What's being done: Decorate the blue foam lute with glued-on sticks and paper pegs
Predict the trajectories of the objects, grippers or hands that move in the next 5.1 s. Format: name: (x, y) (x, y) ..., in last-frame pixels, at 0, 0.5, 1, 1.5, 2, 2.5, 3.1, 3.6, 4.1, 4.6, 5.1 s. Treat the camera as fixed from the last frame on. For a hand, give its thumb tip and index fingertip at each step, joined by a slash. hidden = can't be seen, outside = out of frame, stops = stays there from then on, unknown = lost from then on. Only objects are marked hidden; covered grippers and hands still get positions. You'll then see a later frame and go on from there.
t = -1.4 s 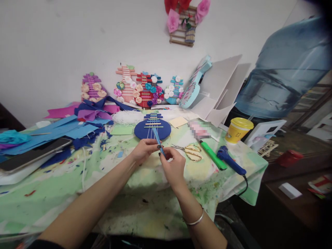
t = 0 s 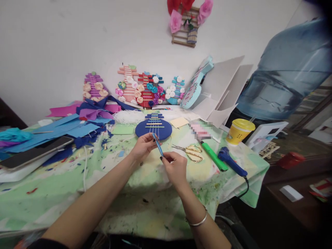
left hand: (158, 140)/(157, 138) (158, 141)/(157, 138) (162, 144)/(162, 145) (162, 143)/(162, 144) (164, 146)/(164, 146) (164, 146)/(164, 146) (163, 143)/(162, 142) (164, 144)/(162, 143) (164, 144)/(163, 144) (167, 151)/(165, 148) (167, 151)/(165, 148)
right hand: (164, 158)/(161, 155) (165, 158)/(164, 156) (166, 157)/(165, 154) (165, 157)/(163, 155) (166, 156)/(164, 153) (165, 155)/(163, 152) (163, 156)/(165, 152) (168, 155)/(167, 156) (167, 154)/(168, 149) (168, 155)/(167, 154) (166, 156)/(166, 155)

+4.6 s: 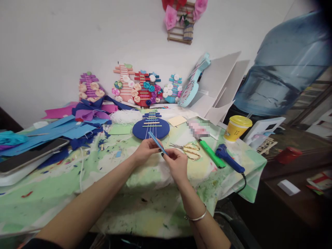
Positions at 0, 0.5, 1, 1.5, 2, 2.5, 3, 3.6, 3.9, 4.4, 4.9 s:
light blue paper strip with thin stick: (158, 143) (158, 144) (157, 144) (157, 144) (156, 143) (156, 144) (152, 143) (147, 138) (152, 144) (155, 146) (157, 148)
left hand: (164, 150)/(162, 147) (164, 150)/(162, 146) (156, 138)/(156, 138) (156, 139)/(154, 139) (157, 140)/(154, 129) (158, 141)/(156, 136) (152, 136)/(146, 130) (142, 131)/(135, 126) (147, 134)/(142, 129) (151, 136)/(146, 131) (154, 138)/(148, 132)
right hand: (165, 154)/(164, 153) (163, 155)/(163, 154) (164, 155)/(163, 154) (163, 156)/(161, 154) (159, 156)/(158, 155) (157, 154)/(159, 150) (156, 153)/(159, 145) (161, 158)/(159, 148) (165, 150)/(161, 146) (162, 152)/(156, 153) (161, 152)/(155, 153)

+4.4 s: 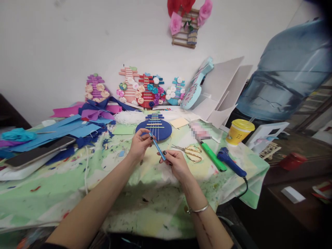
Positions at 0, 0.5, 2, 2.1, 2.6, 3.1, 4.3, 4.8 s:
light blue paper strip with thin stick: (158, 147) (159, 149) (164, 160) (165, 162) (168, 164) (168, 164) (167, 162) (163, 153)
left hand: (154, 137)/(149, 132) (156, 140)/(151, 133) (163, 149)/(158, 142) (164, 150)/(159, 144) (165, 153)/(163, 146) (164, 154)/(163, 152) (164, 152)/(162, 148) (158, 142)/(157, 140)
right hand: (164, 152)/(158, 154) (163, 153)/(158, 154) (164, 155)/(160, 157) (164, 155)/(159, 156) (164, 155)/(160, 158) (164, 156)/(159, 161) (165, 155)/(159, 158) (165, 154)/(159, 156)

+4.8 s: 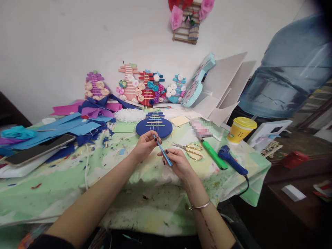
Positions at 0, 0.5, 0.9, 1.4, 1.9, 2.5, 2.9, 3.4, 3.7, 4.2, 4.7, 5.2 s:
light blue paper strip with thin stick: (163, 151) (162, 151) (161, 148) (161, 147) (159, 146) (160, 145) (160, 146) (160, 145) (159, 145) (159, 143) (160, 142) (156, 135)
left hand: (159, 139)/(157, 138) (158, 137)/(156, 135) (156, 136)/(154, 134) (156, 135)/(153, 133) (155, 134)/(152, 133) (155, 134)/(152, 133) (156, 135)/(153, 133) (155, 134)/(152, 133) (155, 134)/(152, 133) (154, 134)/(151, 132) (161, 141)/(161, 138) (159, 137)/(159, 137)
right hand: (165, 152)/(159, 154) (165, 152)/(159, 156) (166, 152)/(159, 153) (166, 153)/(160, 152) (166, 153)/(160, 149) (167, 151)/(161, 150) (166, 152)/(160, 151) (167, 152)/(162, 151) (167, 152)/(161, 149) (167, 151)/(162, 148) (168, 150)/(163, 146) (190, 160)/(188, 152)

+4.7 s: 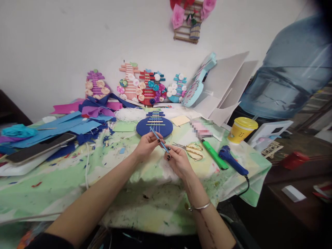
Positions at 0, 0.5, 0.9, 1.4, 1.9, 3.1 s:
light blue paper strip with thin stick: (160, 141) (156, 135) (156, 132) (157, 134) (158, 137) (161, 140)
dark blue hot glue gun: (230, 159) (230, 159) (229, 158) (234, 157) (202, 158) (181, 160)
right hand: (168, 149)/(164, 146) (190, 160)/(189, 151) (228, 163)/(235, 160) (236, 163)/(233, 162) (194, 165)/(194, 162) (174, 166)/(174, 166)

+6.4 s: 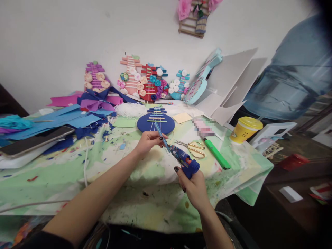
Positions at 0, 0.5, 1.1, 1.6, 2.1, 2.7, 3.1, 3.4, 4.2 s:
dark blue hot glue gun: (186, 162) (194, 160) (204, 159) (238, 160) (234, 151) stops

